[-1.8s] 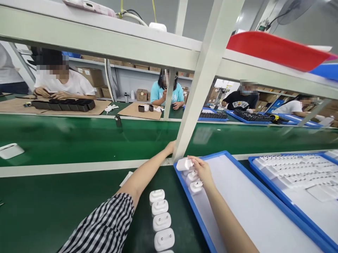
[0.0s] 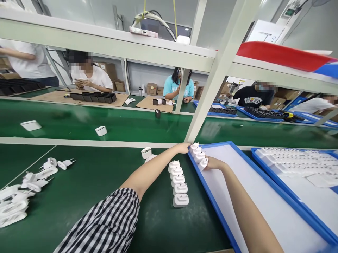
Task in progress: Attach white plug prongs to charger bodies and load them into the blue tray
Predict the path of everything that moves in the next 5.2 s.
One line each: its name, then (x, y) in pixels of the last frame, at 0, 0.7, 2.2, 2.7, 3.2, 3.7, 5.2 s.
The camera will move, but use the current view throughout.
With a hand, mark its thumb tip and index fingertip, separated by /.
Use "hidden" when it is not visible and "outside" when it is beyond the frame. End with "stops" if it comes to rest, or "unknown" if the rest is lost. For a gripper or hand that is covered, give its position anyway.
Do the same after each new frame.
row of five white chargers: (178, 183) (178, 183) (199, 180) (218, 187) (219, 190) (215, 187) (138, 217)
white charger body: (146, 153) (146, 153) (146, 153) (146, 153) (146, 153) (147, 147) (115, 205)
left hand: (185, 151)/(193, 145) (168, 199)/(169, 158) (201, 206)/(190, 163) (223, 210)/(206, 175) (233, 222)/(205, 178) (153, 148)/(150, 140) (66, 185)/(67, 173)
right hand: (205, 168)/(196, 160) (199, 205)/(195, 180) unknown

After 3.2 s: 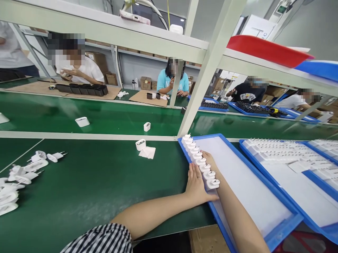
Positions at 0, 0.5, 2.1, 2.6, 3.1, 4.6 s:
row of five white chargers: (207, 172) (204, 169) (133, 188) stops
white charger body: (140, 145) (142, 139) (113, 191) stops
white charger body: (147, 126) (147, 126) (147, 126) (147, 126) (147, 126) (84, 182)
white plug prong cap: hidden hidden hidden (67, 158) (102, 167) (116, 169)
left hand: (219, 200)/(196, 166) (147, 140)/(145, 132) (60, 175)/(59, 164) (69, 161)/(74, 156) (106, 173)/(108, 162) (104, 169)/(115, 157)

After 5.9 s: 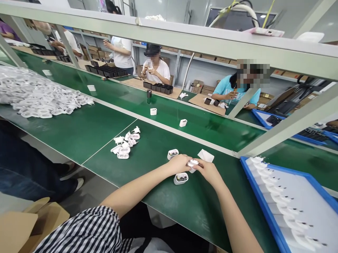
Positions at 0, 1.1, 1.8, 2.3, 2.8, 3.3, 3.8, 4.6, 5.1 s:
white charger body: (183, 123) (183, 123) (204, 128) (156, 150) stops
white charger body: (153, 111) (153, 111) (153, 111) (153, 111) (153, 111) (153, 111) (153, 111) (215, 133) (148, 144)
left hand: (190, 167)/(193, 162) (191, 171)/(189, 166) (198, 131)/(201, 129) (170, 156)/(173, 145) (189, 169)/(183, 166) (188, 172)/(182, 169) (190, 174)/(183, 170) (212, 134)/(211, 132) (151, 145)/(151, 142)
right hand: (195, 165)/(191, 160) (197, 168)/(193, 165) (190, 170)/(190, 168) (188, 167)/(187, 162) (191, 168)/(188, 164) (190, 169)/(189, 169) (191, 170)/(189, 170) (189, 172)/(189, 169) (187, 169)/(186, 167)

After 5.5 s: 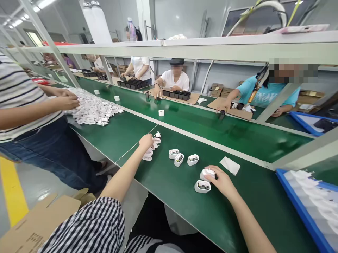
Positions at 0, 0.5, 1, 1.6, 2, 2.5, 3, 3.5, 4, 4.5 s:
white charger body: (206, 176) (223, 168) stops
white plug prong cap: (209, 171) (226, 163) (224, 165) stops
white plug prong cap: (152, 144) (177, 147) (171, 153) (179, 161) stops
white plug prong cap: hidden hidden hidden hidden hidden hidden (153, 147) (183, 143) (196, 154) (195, 155)
left hand: (153, 139)/(153, 136) (177, 147)/(177, 142) (170, 155)/(170, 151) (181, 166)/(181, 158) (180, 165)/(181, 160) (178, 168)/(178, 163) (156, 146)/(158, 141) (180, 141)/(182, 138) (192, 163)/(192, 157) (190, 161)/(192, 156)
right hand: (206, 174)/(204, 168) (222, 165)/(227, 157) (182, 164)/(177, 157) (181, 164)/(179, 160) (182, 164)/(180, 161) (183, 165)/(182, 164) (187, 160)/(187, 149) (188, 148)/(188, 142) (196, 157)/(192, 153) (196, 161)/(192, 154)

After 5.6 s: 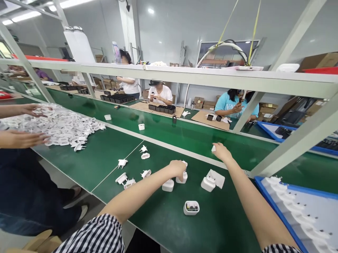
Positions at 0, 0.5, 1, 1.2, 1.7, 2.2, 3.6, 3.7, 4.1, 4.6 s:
white charger body: (214, 148) (220, 152) (220, 210) (208, 205) (195, 197) (197, 195) (201, 197) (201, 196) (201, 196) (203, 206)
white plug prong cap: (146, 174) (146, 174) (146, 174) (146, 174) (172, 172) (202, 188) (201, 194) (201, 193) (202, 192) (205, 202)
left hand: (182, 182)/(183, 174) (179, 183)/(184, 178) (195, 180)/(193, 171) (162, 166)/(163, 162) (165, 177)/(168, 176) (192, 195)/(197, 184) (197, 194)/(194, 194) (198, 198)/(193, 195) (197, 202)/(193, 199) (195, 187)/(194, 180)
right hand: (212, 152)/(209, 145) (221, 153)/(219, 149) (223, 209)/(219, 202) (208, 205)/(205, 197) (199, 189)/(195, 180) (201, 190)/(199, 184) (202, 196)/(200, 192) (202, 196)/(200, 194) (203, 199)/(199, 198) (208, 207)/(205, 204)

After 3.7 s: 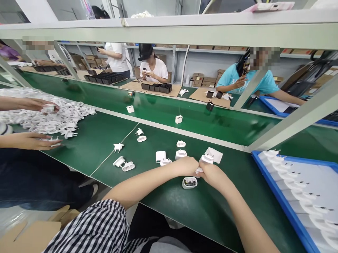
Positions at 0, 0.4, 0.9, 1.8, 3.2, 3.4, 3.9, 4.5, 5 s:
white charger body: (199, 172) (199, 172) (200, 181) (203, 175) stops
white charger body: (178, 119) (178, 119) (178, 119) (188, 129) hidden hidden (183, 200) (186, 205) (187, 207)
white plug prong cap: (199, 169) (200, 169) (202, 177) (205, 171) stops
white plug prong cap: (128, 166) (128, 166) (128, 166) hidden (174, 184) (195, 200) (191, 190) (193, 195) (195, 200)
left hand: (196, 174)/(191, 172) (195, 178)/(191, 175) (193, 165)/(192, 158) (182, 134)/(182, 128) (163, 185)/(165, 185) (191, 194)/(190, 191) (189, 201)/(190, 187) (191, 203)/(190, 194) (184, 205)/(184, 210)
right hand: (200, 172)/(198, 170) (201, 175)/(197, 174) (206, 181)/(203, 178) (221, 170)/(220, 168) (179, 193)/(174, 176) (190, 204)/(185, 194) (192, 194)/(189, 189) (193, 200)/(188, 194) (196, 204)/(192, 208)

